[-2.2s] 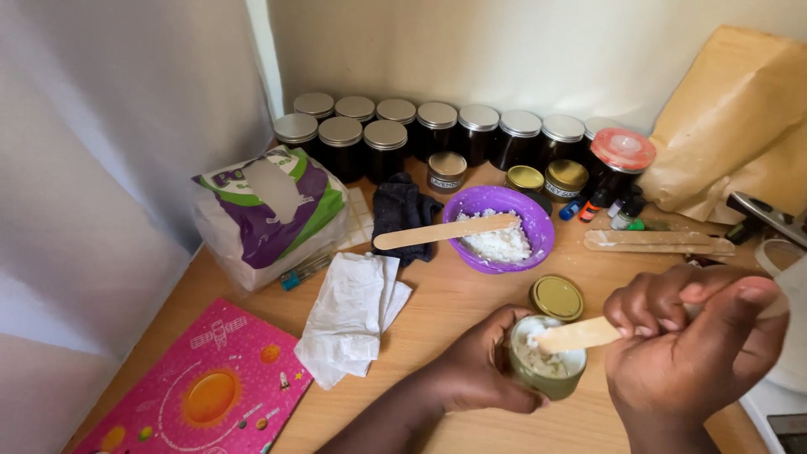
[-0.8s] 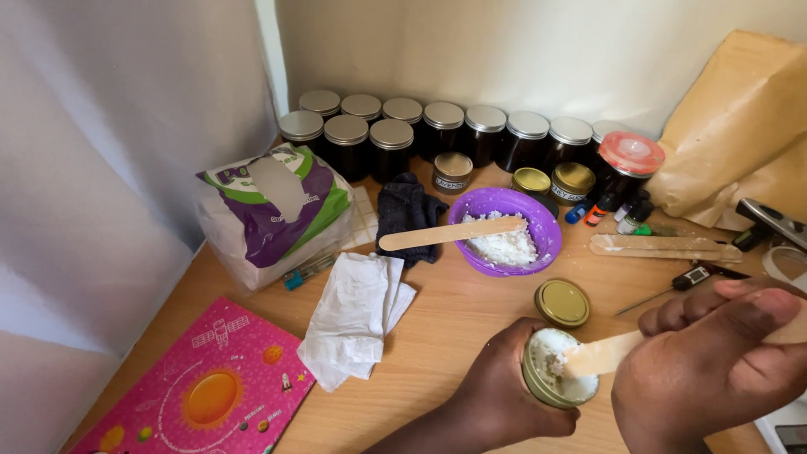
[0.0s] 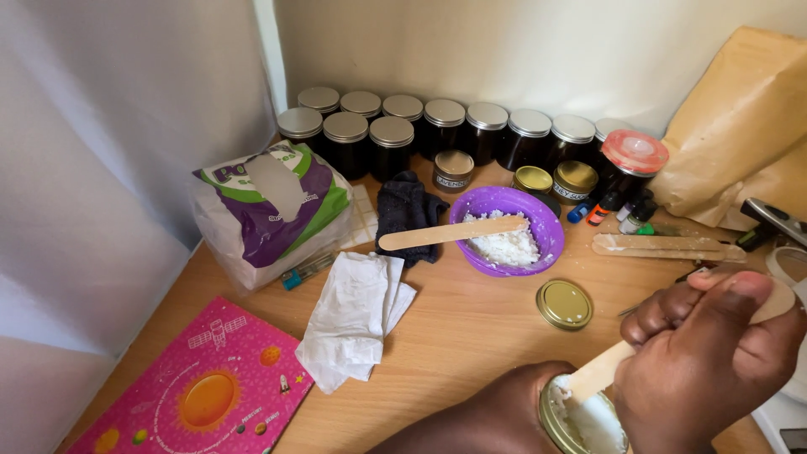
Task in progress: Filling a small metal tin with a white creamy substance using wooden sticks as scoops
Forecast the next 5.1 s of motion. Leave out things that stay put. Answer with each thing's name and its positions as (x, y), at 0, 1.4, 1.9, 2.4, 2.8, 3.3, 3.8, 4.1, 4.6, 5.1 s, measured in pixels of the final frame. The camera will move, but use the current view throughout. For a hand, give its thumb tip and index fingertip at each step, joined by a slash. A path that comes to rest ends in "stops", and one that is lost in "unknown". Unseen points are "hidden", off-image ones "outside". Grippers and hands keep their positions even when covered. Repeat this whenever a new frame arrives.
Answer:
small gold metal tin: (583, 419) (555, 362) (555, 359) (572, 400) (583, 423) (577, 436) (561, 362) (551, 364) (561, 378) (570, 416)
wooden craft stick: (624, 358) (668, 328) (678, 327) (632, 357) (624, 362) (592, 381) (665, 324) (670, 332) (640, 349) (599, 368)
left hand: outside/(591, 409) (569, 425)/(568, 335) (571, 413)/(560, 328) (597, 441)/(589, 384) outside/(604, 422) outside (545, 417)/(578, 340) (577, 417)/(542, 338) (583, 429)/(573, 361) outside/(590, 408)
right hand: (767, 276)/(710, 294) (804, 283)/(763, 301) (790, 284)/(745, 294) (762, 278)/(729, 283) (748, 270)/(707, 285) (697, 273)/(667, 289) outside/(771, 288) outside/(758, 295) (780, 283)/(720, 294) (706, 268)/(675, 281)

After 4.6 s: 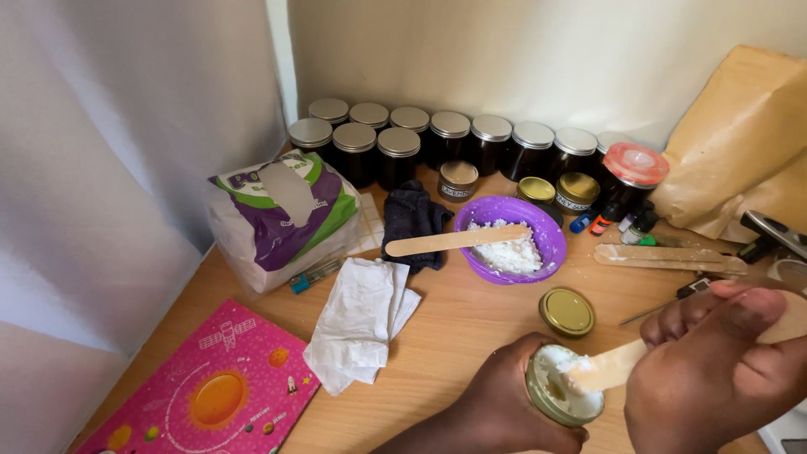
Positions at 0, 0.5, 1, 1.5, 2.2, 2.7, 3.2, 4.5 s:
small gold metal tin: (564, 386) (572, 423) (566, 435) (569, 446) (556, 376) (554, 367) (578, 417) (523, 234)
wooden craft stick: (641, 357) (601, 375) (594, 379) (591, 397) (652, 339) (648, 346) (622, 372) (621, 270)
left hand: (585, 436)/(575, 369) outside/(592, 416) outside/(610, 428) outside/(593, 418) (570, 429)/(541, 340) (574, 417)/(554, 337) outside/(596, 399) (522, 254)/(539, 210)
right hand: (774, 293)/(717, 304) (703, 278)/(674, 292) (701, 287)/(659, 304) (692, 291)/(657, 312) (804, 302)/(742, 306) (784, 298)/(730, 308) (749, 293)/(708, 307) (654, 252)/(631, 257)

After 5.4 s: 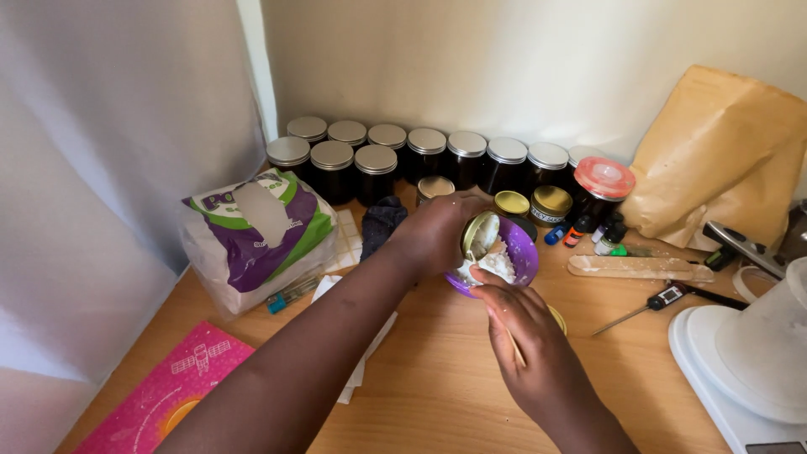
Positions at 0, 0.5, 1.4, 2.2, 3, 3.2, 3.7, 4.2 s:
small gold metal tin: (479, 236) (489, 235) (476, 228) (485, 268) (494, 373) stops
wooden craft stick: (502, 322) (497, 324) (519, 313) (548, 289) (546, 279) (541, 279) (522, 282) (546, 277)
wooden craft stick: (437, 259) (437, 259) (437, 259) (437, 259) (432, 257) (434, 252) (430, 254) (462, 270)
left hand: (481, 251)/(505, 218) (470, 238)/(480, 230) (441, 236)/(476, 215) (484, 287)/(490, 244) (397, 241)/(425, 261) (399, 238)/(434, 270) (393, 244)/(434, 271) (445, 262)/(465, 309)
right hand: (492, 314)/(471, 292) (489, 321)/(475, 291) (523, 323)/(502, 316) (559, 294)/(544, 289) (550, 290)/(540, 280) (541, 295)/(534, 283) (521, 307)/(502, 290) (569, 277)/(560, 280)

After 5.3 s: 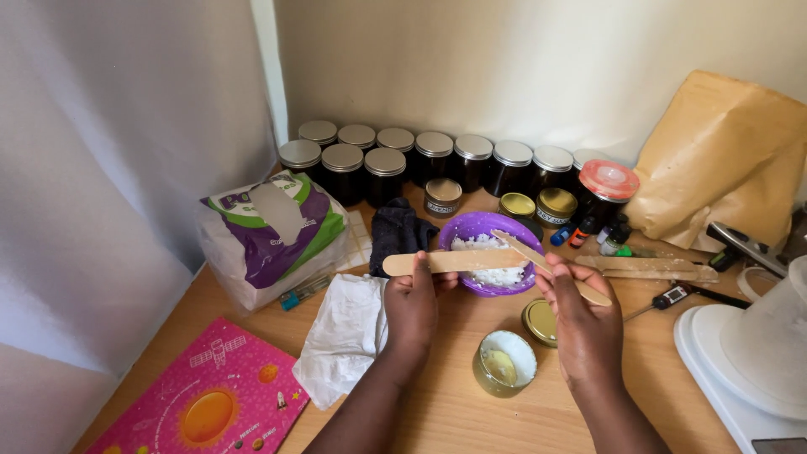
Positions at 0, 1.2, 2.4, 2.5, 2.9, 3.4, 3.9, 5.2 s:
wooden craft stick: (551, 267) (564, 283) (508, 292) (528, 295) (498, 285) (533, 274) (542, 275) (598, 271)
wooden craft stick: (455, 261) (441, 255) (432, 262) (435, 261) (440, 257) (412, 255) (414, 259) (449, 256)
left hand: (420, 252)/(457, 280) (407, 251)/(441, 261) (390, 258)/(400, 258) (392, 258)/(403, 257) (408, 257)/(414, 254) (380, 237)/(412, 236) (383, 243)/(406, 241) (441, 258)/(410, 256)
right hand: (562, 267)/(554, 269) (574, 293)/(555, 284) (526, 319)/(499, 303) (527, 307)/(509, 295) (510, 320)/(490, 299) (535, 297)/(522, 279) (544, 287)/(533, 278) (626, 275)/(634, 270)

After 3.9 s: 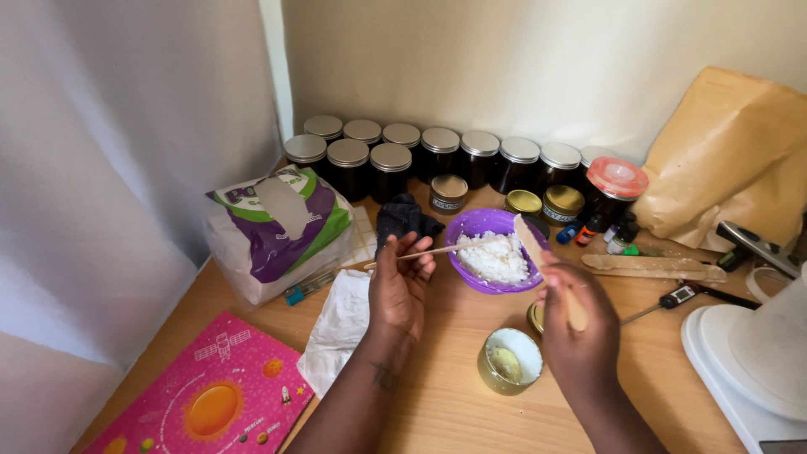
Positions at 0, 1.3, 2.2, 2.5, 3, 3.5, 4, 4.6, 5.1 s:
small gold metal tin: (509, 361) (509, 361) (516, 356) (529, 368) (527, 373) (528, 377) (529, 380) stops
wooden craft stick: (551, 272) (608, 269) (662, 303) (649, 314) (636, 318) (580, 347) (559, 355) (559, 343) (592, 346)
wooden craft stick: (421, 255) (455, 253) (457, 260) stops
left hand: (390, 238)/(412, 237) (448, 254)/(417, 252) (529, 389)/(475, 306) (547, 420)/(500, 321) (543, 424)/(531, 341) (544, 420)/(535, 354) (539, 426)/(537, 353) (541, 428)/(535, 355) (540, 442)/(534, 350)
right hand: (552, 284)/(542, 275) (636, 274)/(644, 268) (761, 302)/(711, 294) (752, 294)/(704, 288) (701, 269)/(688, 279) (669, 323)/(648, 325) (613, 361)/(608, 352) (610, 314)/(602, 320) (670, 308)/(663, 320)

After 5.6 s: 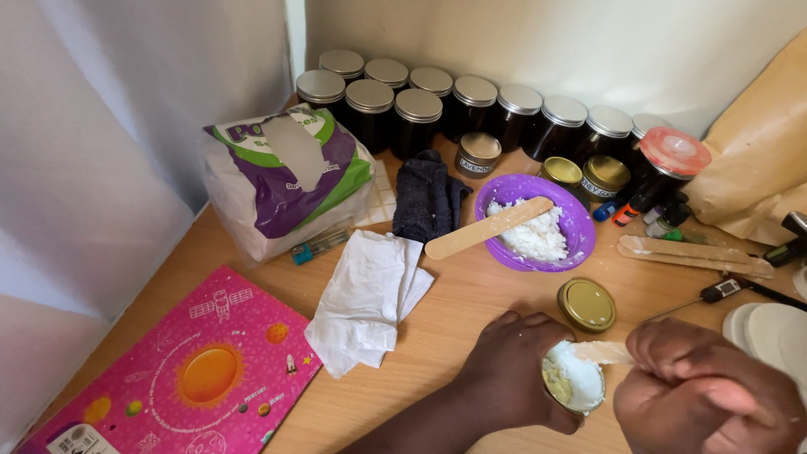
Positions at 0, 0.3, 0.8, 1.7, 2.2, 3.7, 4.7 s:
wooden craft stick: (625, 354) (602, 350) (633, 338) (602, 356) (603, 351) hidden (667, 334)
left hand: (569, 428)/(575, 342) (570, 424)/(578, 338) (572, 425)/(580, 347) (568, 416)/(573, 353) (568, 416)/(576, 345) (567, 421)/(570, 364) (585, 423)/(573, 346)
right hand: (723, 383)/(693, 376) (669, 396)/(639, 371) (749, 295)/(684, 313) (694, 418)/(649, 385) (683, 399)/(645, 375) (607, 401)/(611, 394) (786, 290)/(715, 314)

